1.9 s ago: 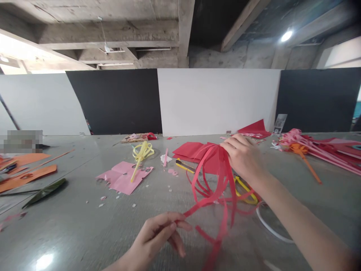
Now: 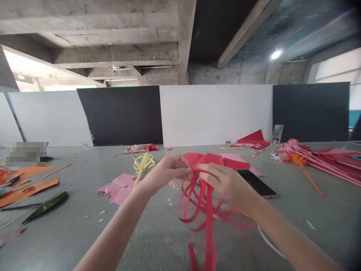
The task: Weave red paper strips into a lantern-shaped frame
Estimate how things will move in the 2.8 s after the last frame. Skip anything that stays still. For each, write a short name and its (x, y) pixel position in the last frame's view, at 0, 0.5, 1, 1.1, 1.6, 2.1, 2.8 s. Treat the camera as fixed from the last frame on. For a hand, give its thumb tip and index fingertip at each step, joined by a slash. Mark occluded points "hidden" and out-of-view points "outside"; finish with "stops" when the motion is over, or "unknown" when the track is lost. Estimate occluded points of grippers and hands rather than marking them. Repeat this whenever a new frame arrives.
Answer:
red paper strip lantern frame: (203, 199) (201, 205) (202, 206) stops
left hand: (191, 169)/(192, 170) (191, 171)/(193, 170) (191, 173)/(192, 172) (190, 173)/(193, 172) (192, 174)/(194, 176) stops
right hand: (209, 177)/(199, 176) (206, 181)/(192, 181) (203, 187)/(192, 186) stops

